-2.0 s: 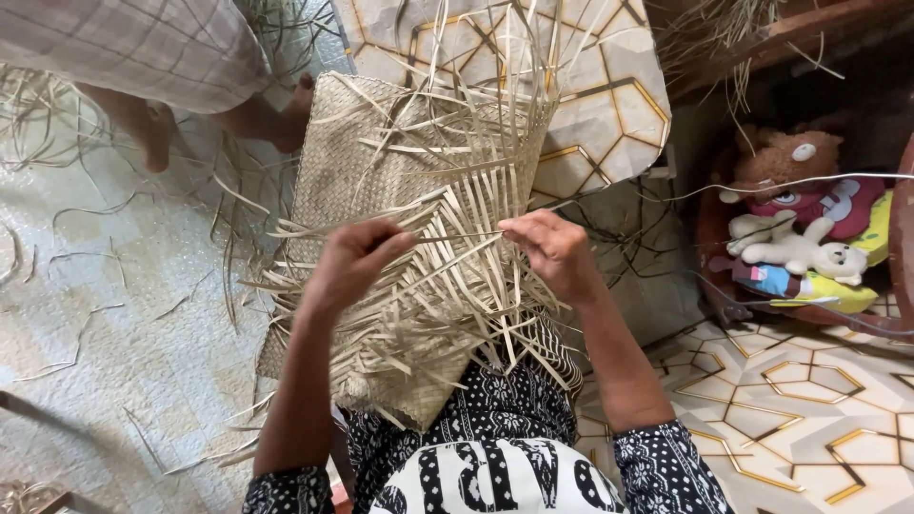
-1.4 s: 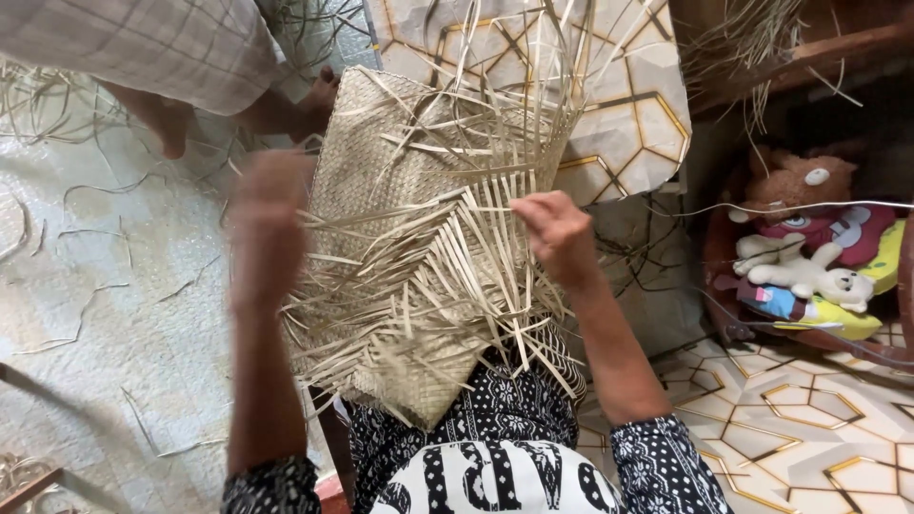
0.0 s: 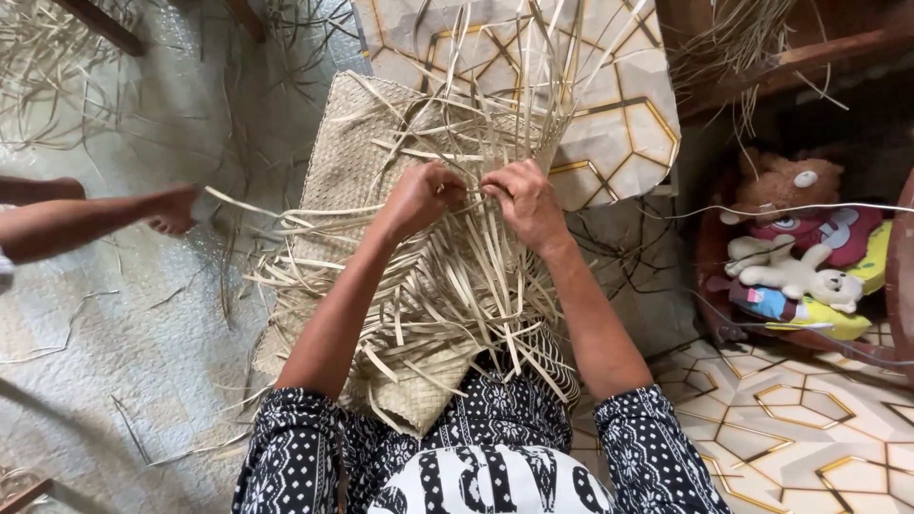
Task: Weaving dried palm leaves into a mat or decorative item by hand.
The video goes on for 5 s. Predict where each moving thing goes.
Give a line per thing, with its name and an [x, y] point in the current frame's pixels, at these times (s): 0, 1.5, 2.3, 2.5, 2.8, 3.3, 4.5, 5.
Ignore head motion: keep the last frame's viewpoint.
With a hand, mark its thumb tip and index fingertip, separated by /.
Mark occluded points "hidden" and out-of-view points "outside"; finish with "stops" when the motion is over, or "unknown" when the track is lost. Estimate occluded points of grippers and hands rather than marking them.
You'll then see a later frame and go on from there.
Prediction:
left hand: [463, 202]/[464, 193] [452, 201]/[456, 201] [445, 203]/[449, 205] [447, 206]/[450, 206] [453, 205]/[454, 205] [456, 197]/[459, 193] [466, 197]/[470, 194] [469, 187]/[468, 193]
right hand: [485, 190]/[486, 185] [477, 185]/[480, 183] [461, 178]/[466, 177] [476, 207]/[472, 205] [463, 225]/[464, 222] [468, 213]/[471, 224] [471, 184]/[480, 188] [491, 196]/[495, 201]

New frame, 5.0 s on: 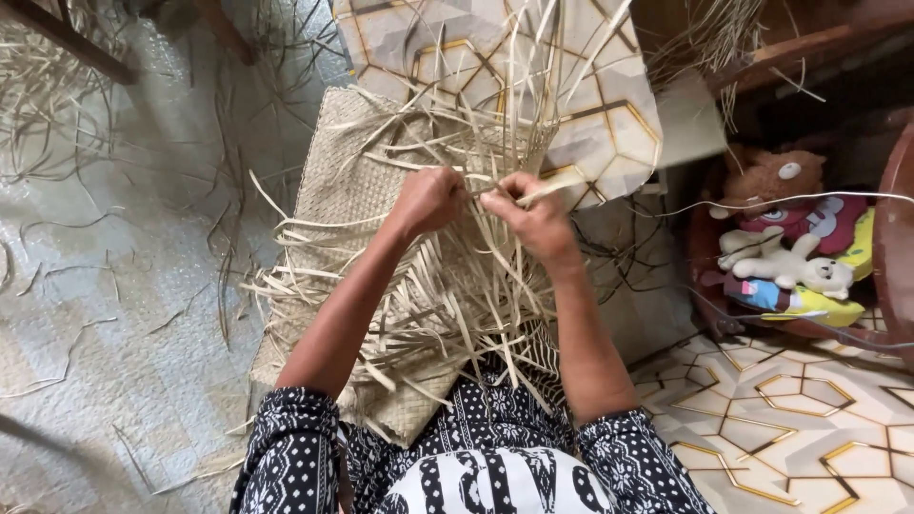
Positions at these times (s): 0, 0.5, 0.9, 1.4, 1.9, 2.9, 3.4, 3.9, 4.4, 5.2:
left hand: [459, 197]/[459, 203] [471, 204]/[467, 205] [465, 207]/[474, 191] [469, 210]/[470, 199] [472, 213]/[473, 212] [473, 207]/[481, 192] [474, 197]/[475, 200] [484, 214]/[481, 218] stops
right hand: [481, 204]/[485, 209] [474, 181]/[475, 186] [484, 193]/[480, 185] [472, 186]/[479, 185] [472, 188]/[478, 187] [477, 232]/[484, 224] [483, 253]/[494, 254] [494, 238]/[498, 229] [491, 222]/[493, 218] [478, 226]/[489, 218]

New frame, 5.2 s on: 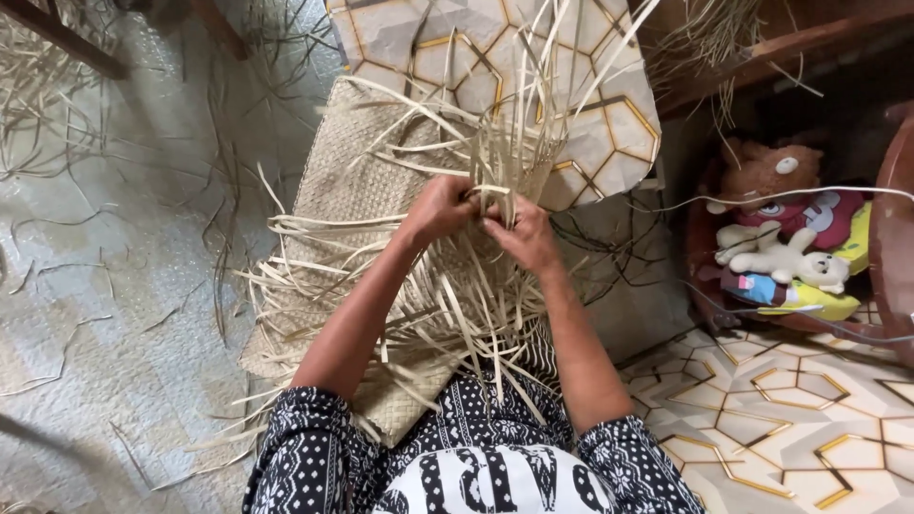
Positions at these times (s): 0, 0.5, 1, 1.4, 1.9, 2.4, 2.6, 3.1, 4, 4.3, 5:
left hand: [480, 211]/[478, 214] [488, 210]/[490, 212] [490, 215]/[489, 219] [495, 207]/[491, 212] [498, 213]/[497, 217] [493, 210]/[491, 213] [496, 209]/[493, 213] [502, 211]/[500, 212] [501, 207]/[495, 210] [511, 200]/[507, 203] [507, 195]/[506, 198]
right hand: [475, 223]/[486, 215] [496, 216]/[498, 217] [488, 191]/[503, 190] [503, 209]/[514, 224] [505, 180]/[514, 172] [499, 193]/[504, 188] [497, 213]/[510, 212] [512, 201]/[517, 200] [511, 190]/[515, 197] [506, 216]/[517, 224] [511, 182]/[529, 173]

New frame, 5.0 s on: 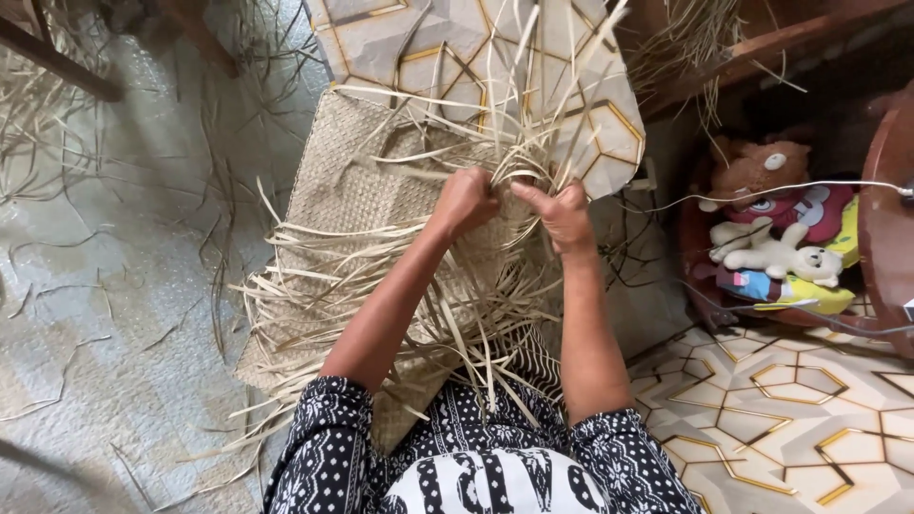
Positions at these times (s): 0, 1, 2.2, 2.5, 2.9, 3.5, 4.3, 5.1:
left hand: [495, 200]/[494, 203] [505, 200]/[500, 199] [482, 64]/[480, 75] outside/[421, 26] [468, 223]/[470, 218] [481, 210]/[469, 224] [505, 203]/[496, 207] [291, 390]/[329, 310]
right hand: [497, 187]/[514, 178] [510, 288]/[533, 232] [511, 315]/[519, 325] [559, 333]/[556, 333] [569, 384]/[574, 371] [541, 212]/[532, 198] [516, 200]/[524, 198] [527, 185]/[577, 170]

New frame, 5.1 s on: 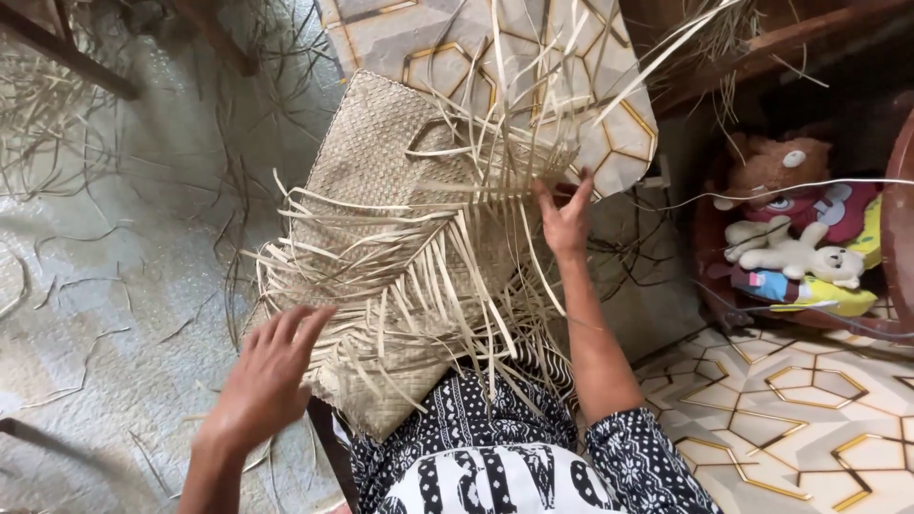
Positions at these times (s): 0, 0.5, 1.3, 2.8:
woven palm leaf mat: [417, 250] [407, 257] [441, 275] [437, 292]
left hand: [299, 384]/[336, 306] [366, 407]/[410, 376] [541, 414]/[538, 377] [484, 254]/[484, 252]
right hand: [535, 184]/[585, 168] [519, 186]/[572, 151] [498, 247]/[564, 188] [588, 215]/[600, 188]

